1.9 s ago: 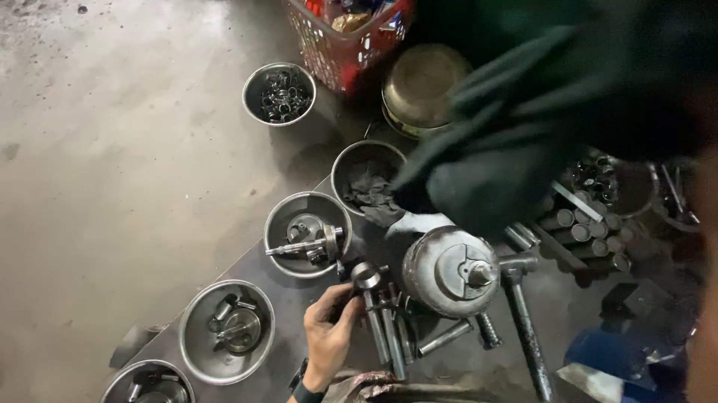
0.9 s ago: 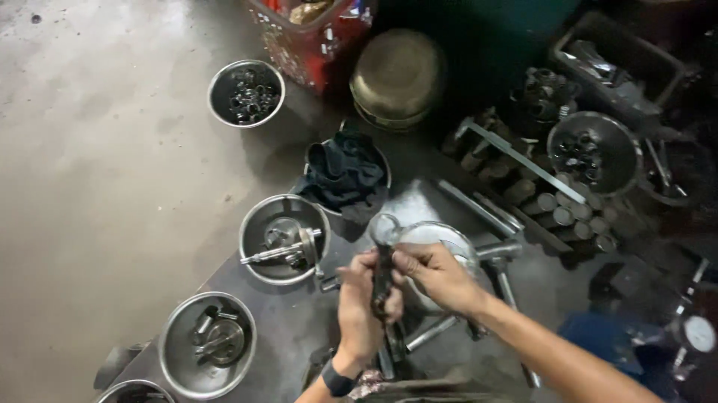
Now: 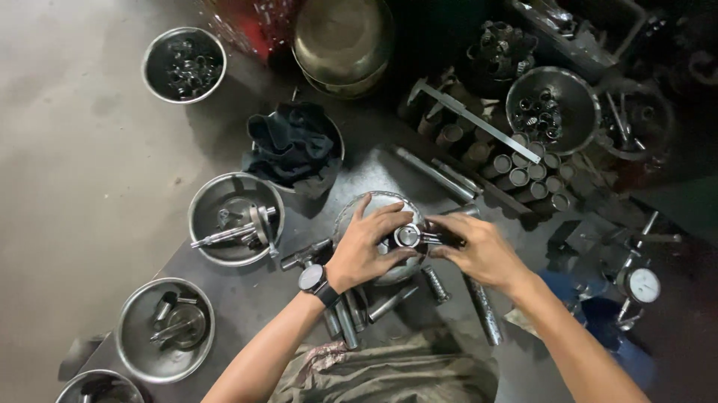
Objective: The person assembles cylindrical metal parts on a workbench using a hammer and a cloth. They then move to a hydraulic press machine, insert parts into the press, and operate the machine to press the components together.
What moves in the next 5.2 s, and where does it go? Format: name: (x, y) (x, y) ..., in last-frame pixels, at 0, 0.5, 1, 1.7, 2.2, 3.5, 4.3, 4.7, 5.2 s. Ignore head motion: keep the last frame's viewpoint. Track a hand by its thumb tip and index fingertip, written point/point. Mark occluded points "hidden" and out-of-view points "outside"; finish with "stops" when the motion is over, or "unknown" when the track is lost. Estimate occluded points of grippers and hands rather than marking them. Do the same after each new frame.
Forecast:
steel connecting rod: (432, 237) (423, 231) (421, 231) (403, 219) hidden (310, 249) (312, 283) (203, 263) outside
crankshaft half with pin: (393, 233) (394, 234) (394, 235) (381, 286) (422, 353) (324, 264) (345, 283) (248, 261) outside
left hand: (409, 255)/(411, 218) (412, 258)/(411, 220) (405, 255)/(406, 219) (330, 312)/(344, 295) outside/(407, 379) (260, 255)/(294, 244) (243, 256)/(288, 239) (249, 267)/(280, 256) outside
right hand: (432, 251)/(425, 221) (427, 249)/(424, 227) (423, 246)/(423, 230) (424, 138)/(407, 173) (626, 372)/(490, 331) (316, 208)/(312, 190) (286, 231)/(272, 187) (235, 313)/(209, 254) (278, 195)/(248, 118)

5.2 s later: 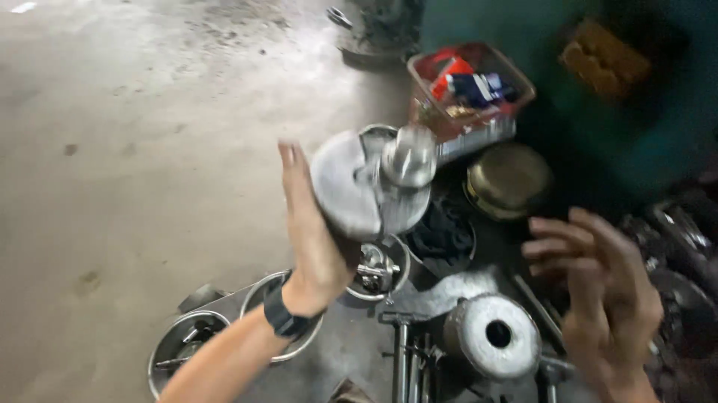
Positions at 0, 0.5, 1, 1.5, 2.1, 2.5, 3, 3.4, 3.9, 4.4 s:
steel connecting rod: (459, 171) (423, 1) (560, 289) (570, 355) (581, 337) stops
crankshaft half with pin: (368, 185) (321, 70) (490, 281) (527, 338) (527, 338) (513, 338) (510, 339) (509, 337) (510, 338) (524, 331)
steel hammer: (552, 383) (552, 383) (552, 383) (552, 383) (590, 381) outside (616, 340) (608, 330) outside hidden
left hand: (298, 170)/(311, 139) (196, 35)/(296, 30) (462, 257)/(487, 250) (510, 343)/(521, 309) (518, 365)/(526, 304) (524, 356)/(523, 326) (523, 353)/(523, 323) (521, 353)/(525, 320) (523, 355)/(520, 326) (517, 344)/(519, 300)
right hand: (566, 256)/(563, 216) (474, 322)/(476, 305) (514, 322)/(547, 264) (521, 356)/(550, 341) (538, 385)/(575, 371) outside (564, 356)/(563, 346) (565, 360)/(562, 351) outside/(576, 393) (557, 346)/(566, 326)

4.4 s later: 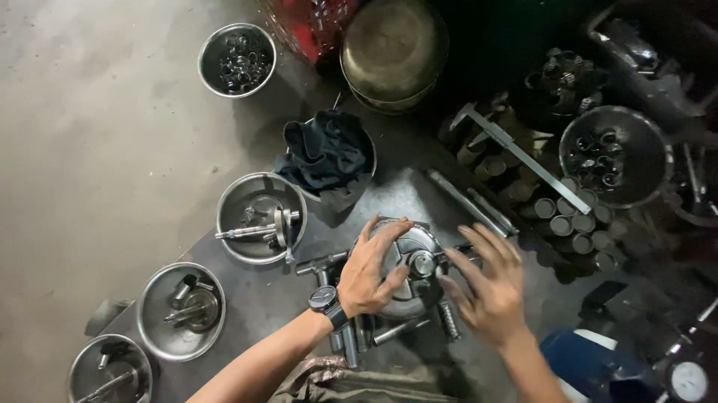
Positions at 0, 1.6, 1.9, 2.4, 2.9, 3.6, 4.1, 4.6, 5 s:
steel connecting rod: (449, 255) (204, 308) (119, 366) (174, 342) stops
crankshaft half with pin: (408, 265) (212, 317) (126, 361) (190, 329) (185, 324) stops
crankshaft half with empty bore: (119, 383) (119, 383) (119, 383) (119, 383) (119, 383) outside (205, 316) (508, 292) (416, 269)
left hand: (412, 275)/(407, 223) (174, 363)/(161, 317) (122, 394)/(109, 369) (175, 360)/(168, 335) (145, 371)/(131, 360) outside (197, 337)/(181, 321) (370, 262)/(367, 224) (354, 265)/(352, 239)
right hand: (456, 263)/(462, 237) (176, 368)/(72, 267) (139, 328)/(121, 304) (215, 322)/(215, 302) (213, 327)/(211, 308) (222, 308)/(221, 288) (256, 316)/(257, 257) (488, 335)/(533, 244) (403, 300)/(420, 247)

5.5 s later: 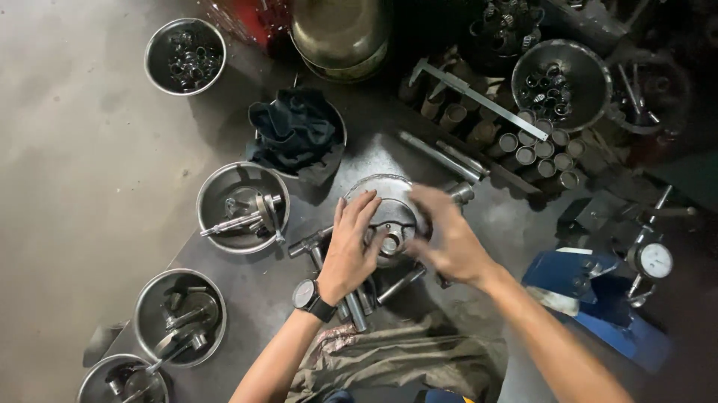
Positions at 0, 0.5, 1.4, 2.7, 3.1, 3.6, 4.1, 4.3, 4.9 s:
thin dark metal pick: hidden hidden hidden (439, 250) (539, 226) (561, 218) hidden hidden hidden
left hand: (382, 231)/(377, 198) (401, 259)/(383, 201) (398, 256)/(375, 202) (392, 259)/(363, 194) (390, 262)/(365, 200) (391, 258)/(364, 199) (392, 265)/(367, 203) (398, 272)/(375, 209) (71, 402)/(56, 402)
right hand: (400, 255)/(404, 202) (451, 252)/(465, 248) (557, 203)/(568, 189) (452, 248)/(455, 242) (543, 224)/(550, 220) (559, 213)/(564, 207) (559, 212)/(581, 206) (464, 235)/(466, 221) (369, 284)/(352, 273)

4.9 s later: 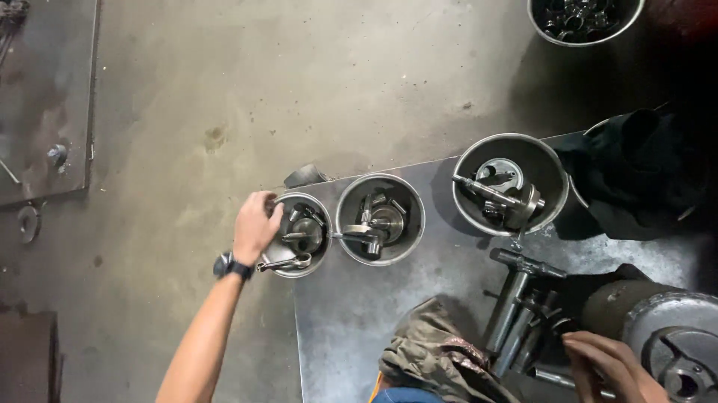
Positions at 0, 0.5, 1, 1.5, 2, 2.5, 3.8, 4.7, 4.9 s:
dark green cloth: (634, 174) (634, 174) (634, 174) (634, 174) (634, 174) (634, 174) (650, 159) (655, 159) (657, 158)
short steel crank pin: hidden hidden (586, 343) outside outside outside hidden hidden hidden
left hand: (281, 205)/(274, 196) (300, 212)/(286, 206) (570, 360)/(587, 331) outside outside outside (664, 175)/(662, 163) (676, 160)/(672, 155) (683, 166)/(678, 156)
right hand: (572, 363)/(572, 340) (547, 372)/(543, 351) (596, 379)/(618, 328) outside outside outside (681, 170)/(669, 194) (707, 166)/(677, 202) (714, 163)/(679, 203)

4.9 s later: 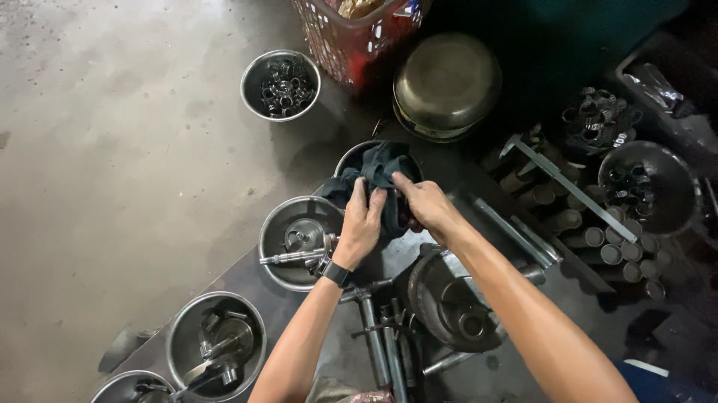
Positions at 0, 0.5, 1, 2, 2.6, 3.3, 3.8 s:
short steel crank pin: hidden (410, 186) (569, 287) (525, 352) (519, 351) (482, 356) (476, 354)
left hand: (381, 189)/(379, 181) (372, 177)/(374, 185) (457, 299)/(446, 245) (478, 338)/(464, 254) (480, 345)/(463, 264) (474, 364)/(481, 357) (473, 353)/(477, 341)
right hand: (399, 175)/(401, 209) (423, 203)/(413, 180) (595, 292)/(562, 272) (525, 366)/(524, 338) (519, 361)/(521, 334) (485, 384)/(489, 366) (490, 382)/(496, 363)

